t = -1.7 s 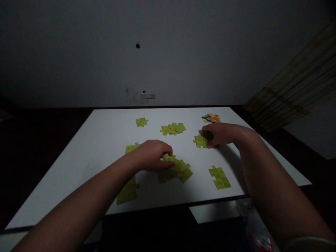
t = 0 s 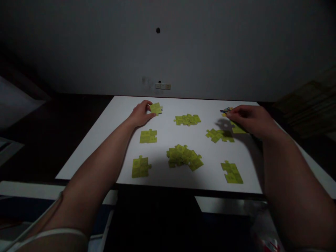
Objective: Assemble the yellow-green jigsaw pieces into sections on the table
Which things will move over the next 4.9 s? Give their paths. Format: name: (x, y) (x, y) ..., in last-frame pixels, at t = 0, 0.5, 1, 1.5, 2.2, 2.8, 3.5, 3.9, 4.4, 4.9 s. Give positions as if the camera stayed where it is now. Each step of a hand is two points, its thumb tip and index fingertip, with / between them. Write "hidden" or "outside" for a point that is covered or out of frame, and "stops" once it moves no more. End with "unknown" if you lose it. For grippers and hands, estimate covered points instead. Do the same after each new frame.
yellow-green jigsaw piece with green picture side: (156, 109) (155, 108) (154, 109) (150, 104) (152, 109) (153, 111) (150, 112) (145, 116) (146, 116) (150, 114)
yellow-green jigsaw edge piece: (231, 115) (253, 113) (261, 106) (248, 118) (233, 132) (230, 136) stops
left hand: (154, 115)/(151, 106) (152, 113)/(150, 105) (150, 110)/(149, 106) (145, 105)/(145, 101) (145, 107)/(147, 104) (146, 109)/(148, 106) (148, 110)/(147, 108) (150, 110)/(143, 110) (150, 112)/(144, 111) (146, 113)/(146, 111)
right hand: (221, 116)/(227, 117) (248, 93)/(244, 110) (272, 86)/(246, 102) unknown

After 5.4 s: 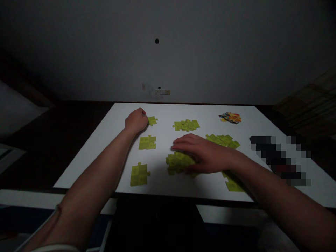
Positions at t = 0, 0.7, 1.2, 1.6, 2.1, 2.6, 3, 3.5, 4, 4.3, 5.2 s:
small pile of yellow-green jigsaw pieces: (182, 160) (191, 134) (191, 141) (189, 143) (190, 146) stops
yellow-green jigsaw edge piece: (148, 143) (148, 143) (148, 143) (150, 140) (147, 132) (136, 124) (137, 125) (139, 125) hidden hidden (141, 135)
yellow-green jigsaw piece: hidden hidden hidden hidden (199, 136) (192, 144) (227, 123) (229, 137) (239, 138) (231, 139) (233, 138)
left hand: (147, 119)/(146, 116) (146, 120)/(147, 118) (147, 119)/(147, 117) (152, 151)/(158, 136) (148, 137)/(152, 131) (143, 118)/(144, 118) (142, 119)/(139, 121) (144, 121)/(141, 123) (143, 128)/(141, 129) (141, 130)/(143, 128) (140, 130)/(141, 128)
right hand: (184, 170)/(170, 152) (190, 134)/(189, 129) (190, 136)/(187, 133) (189, 140)/(185, 136) (192, 136)/(189, 135) (192, 141)/(187, 136) (230, 125)/(225, 123) (230, 144)/(226, 136) (236, 139)/(236, 139) (228, 141)/(228, 141) (241, 139)/(235, 134)

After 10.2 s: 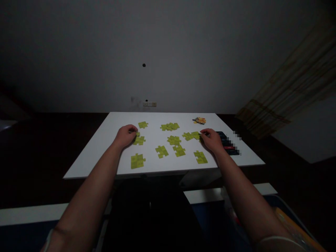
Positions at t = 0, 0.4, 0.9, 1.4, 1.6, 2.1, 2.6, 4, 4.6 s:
yellow-green jigsaw edge piece: (137, 134) (136, 137) (135, 131) (134, 131) (139, 126) (136, 137) (136, 137) hidden hidden
stack of jigsaw pieces with orange picture sides: (199, 120) (198, 120) (196, 121) (193, 121) (190, 116) (171, 123) (167, 125) (164, 121) (161, 119)
left hand: (136, 134)/(137, 132) (136, 133)/(138, 133) (137, 131)/(137, 132) (136, 130)/(136, 131) (141, 125)/(142, 125) (170, 135)/(169, 121) (164, 127)/(162, 121) (159, 119)/(157, 119) (155, 116)/(151, 116)
right hand: (202, 134)/(200, 133) (192, 123)/(195, 118) (192, 125)/(193, 120) (191, 127)/(191, 119) (186, 121)/(185, 115) (171, 125)/(165, 119) (166, 130)/(164, 125) (168, 125)/(167, 122) (172, 122)/(167, 121)

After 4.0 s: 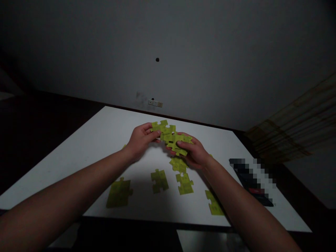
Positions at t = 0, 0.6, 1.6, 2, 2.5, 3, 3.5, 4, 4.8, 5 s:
stack of jigsaw pieces with orange picture sides: (172, 138) (168, 132) (173, 142) (170, 139) (168, 135) (168, 137) (162, 133) (170, 141) (164, 132) (169, 138)
left hand: (165, 132)/(162, 129) (160, 126)/(155, 124) (169, 142)/(165, 137) (167, 136)/(159, 132) (163, 131)/(159, 127) (165, 133)/(161, 130) (160, 130)/(155, 127) (167, 139)/(161, 135) (160, 129)/(153, 127) (165, 135)/(158, 133)
right hand: (176, 143)/(175, 136) (182, 139)/(175, 134) (179, 141)/(176, 136) (174, 142)/(175, 136) (181, 136)/(177, 133) (180, 132)/(176, 135) (180, 141)/(175, 134) (172, 141)/(174, 140) (177, 138)/(175, 134) (174, 140)/(176, 136)

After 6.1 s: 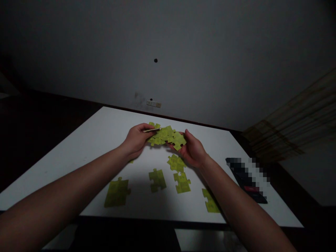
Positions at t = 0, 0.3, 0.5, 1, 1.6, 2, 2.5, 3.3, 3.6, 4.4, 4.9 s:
stack of jigsaw pieces with orange picture sides: (164, 136) (157, 128) (156, 128) (146, 117) (133, 114) (136, 116) (138, 117) (138, 118) (139, 118) (164, 138) (165, 138)
yellow-green jigsaw piece with orange picture side: (178, 141) (178, 140) (177, 140) (189, 130) (185, 128) (191, 127) (198, 138) (200, 140) (209, 133) (209, 141) (209, 141)
left hand: (158, 131)/(153, 129) (153, 125)/(146, 122) (153, 125)/(146, 123) (141, 116)/(134, 112) (128, 113)/(121, 110) (132, 114)/(125, 112) (134, 114)/(128, 112) (135, 115)/(128, 112) (135, 116)/(129, 112) (162, 135)/(154, 130) (162, 135)/(154, 131)
right hand: (182, 128)/(175, 133) (179, 133)/(177, 133) (174, 137)/(175, 136) (190, 123)/(193, 132) (186, 129)/(187, 129) (193, 125)/(193, 126) (203, 142)/(197, 139) (198, 145)/(199, 136) (205, 135)/(204, 133) (173, 139)/(170, 137) (175, 138)/(175, 135)

